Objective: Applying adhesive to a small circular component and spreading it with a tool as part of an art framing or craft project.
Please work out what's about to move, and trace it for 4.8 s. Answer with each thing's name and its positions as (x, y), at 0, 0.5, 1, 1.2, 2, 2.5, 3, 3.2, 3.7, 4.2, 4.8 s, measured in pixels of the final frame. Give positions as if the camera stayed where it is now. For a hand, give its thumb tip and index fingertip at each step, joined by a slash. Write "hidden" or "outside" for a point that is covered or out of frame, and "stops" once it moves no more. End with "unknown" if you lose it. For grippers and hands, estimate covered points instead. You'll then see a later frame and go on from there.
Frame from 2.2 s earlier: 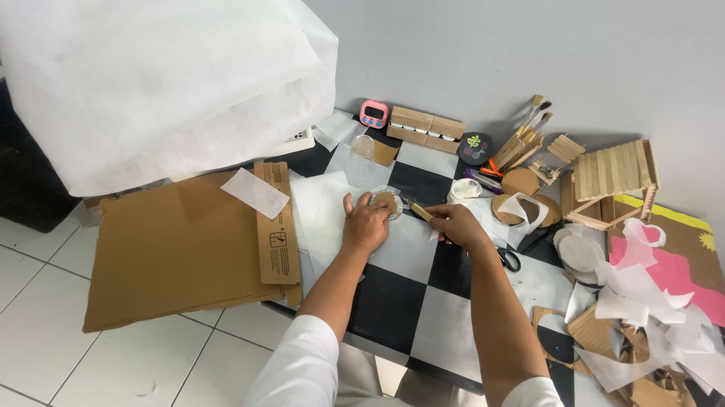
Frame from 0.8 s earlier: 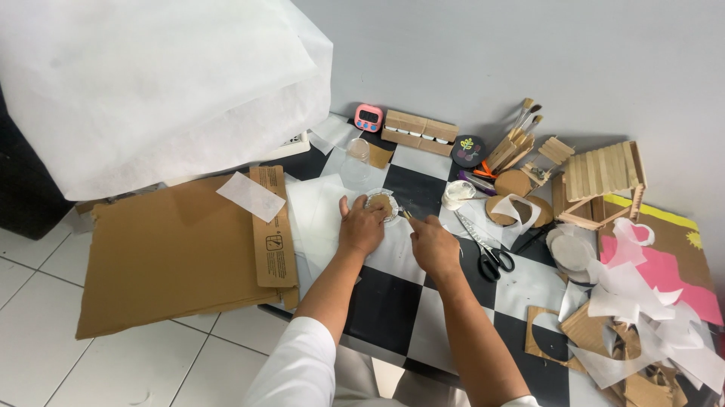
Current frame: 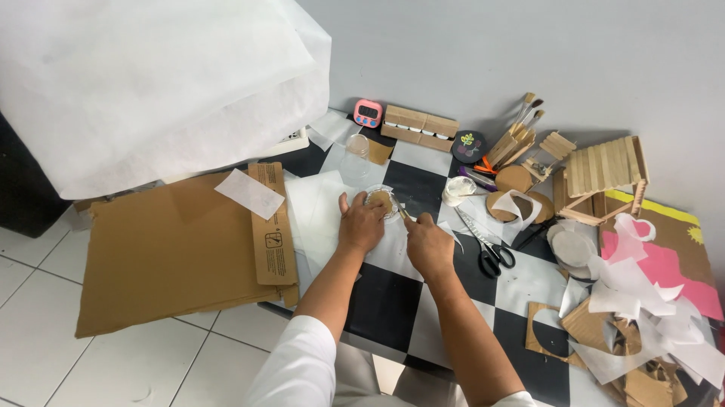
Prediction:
wooden-handled spreading tool: (409, 217) (406, 217) (404, 214) (407, 213) (418, 233) (412, 230) (403, 225) (404, 225) (409, 221) (416, 217) (406, 222)
right hand: (415, 236)/(408, 225) (412, 235)/(407, 225) (411, 234)/(406, 225) (414, 232)/(411, 222) (426, 249)/(424, 239) (417, 244)/(416, 230) (414, 248)/(407, 234) (411, 249)/(406, 234) (415, 246)/(412, 229) (419, 243)/(415, 221) (416, 246)/(411, 230)

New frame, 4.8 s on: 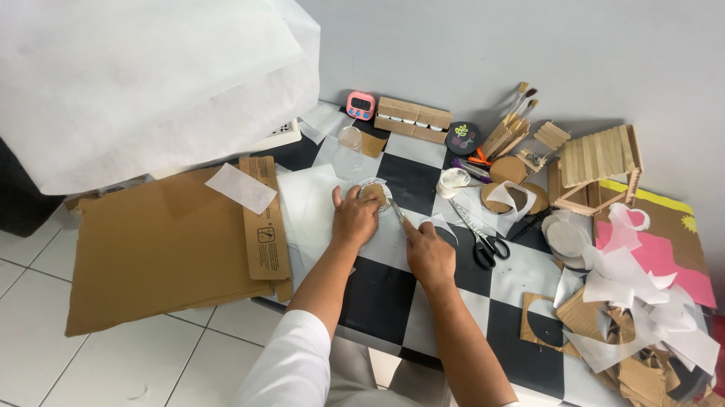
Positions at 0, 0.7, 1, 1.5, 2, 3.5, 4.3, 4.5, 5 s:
wooden-handled spreading tool: (401, 216) (409, 212) (407, 216) (406, 217) (403, 217) (419, 217) (418, 224) (419, 220) (416, 217)
left hand: (372, 208)/(380, 204) (373, 207)/(380, 204) (373, 207)/(380, 204) (372, 208)/(380, 204) (373, 207)/(380, 203) (373, 208)/(380, 204) (377, 210)/(386, 203) (377, 207)/(386, 200) (384, 201)/(397, 190)
right hand: (411, 240)/(406, 224) (424, 232)/(414, 219) (424, 232)/(412, 222) (421, 233)/(408, 223) (417, 233)/(407, 222) (429, 234)/(423, 219) (427, 239)/(424, 223) (431, 236)/(425, 224) (430, 230)/(419, 226)

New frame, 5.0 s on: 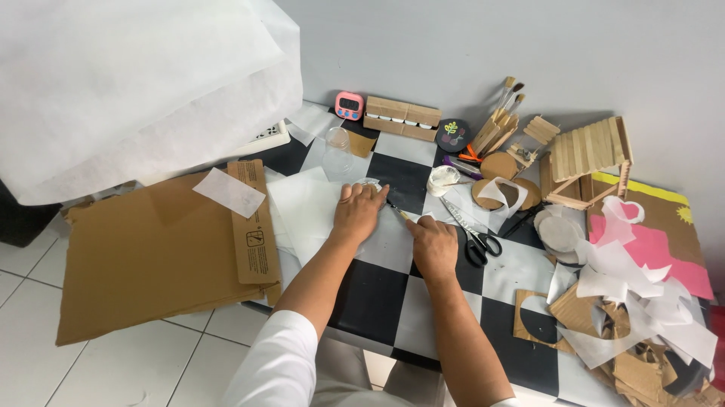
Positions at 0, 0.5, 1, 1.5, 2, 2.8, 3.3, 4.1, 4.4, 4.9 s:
small cardboard disc with white paper rim: (367, 193) (367, 193) (367, 194) (367, 194) (365, 193) (366, 193) (368, 194) (367, 195) (375, 206) (378, 210)
left hand: (373, 201)/(387, 189) (377, 201)/(382, 199) (377, 201)/(378, 200) (375, 200)/(383, 197) (367, 201)/(382, 191) (369, 199)/(384, 195) (380, 198)/(381, 202) (373, 201)/(382, 200) (380, 204)/(380, 205) (374, 210)/(386, 195)
right hand: (421, 228)/(409, 224) (422, 228)/(408, 226) (421, 227)/(411, 220) (424, 227)/(417, 220) (416, 230)/(408, 225) (414, 230)/(404, 227) (436, 233)/(427, 226) (432, 234)/(425, 224) (432, 232)/(426, 222) (422, 236)/(424, 224)

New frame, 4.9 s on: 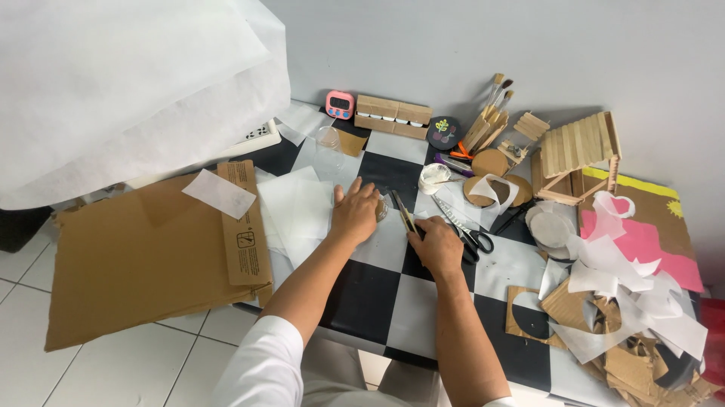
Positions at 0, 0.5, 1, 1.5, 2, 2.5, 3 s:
right hand: (413, 234)/(415, 222) (422, 232)/(420, 218) (413, 237)/(410, 220) (417, 233)/(405, 223) (412, 232)/(401, 224) (419, 231)/(408, 221) (418, 237)/(403, 229)

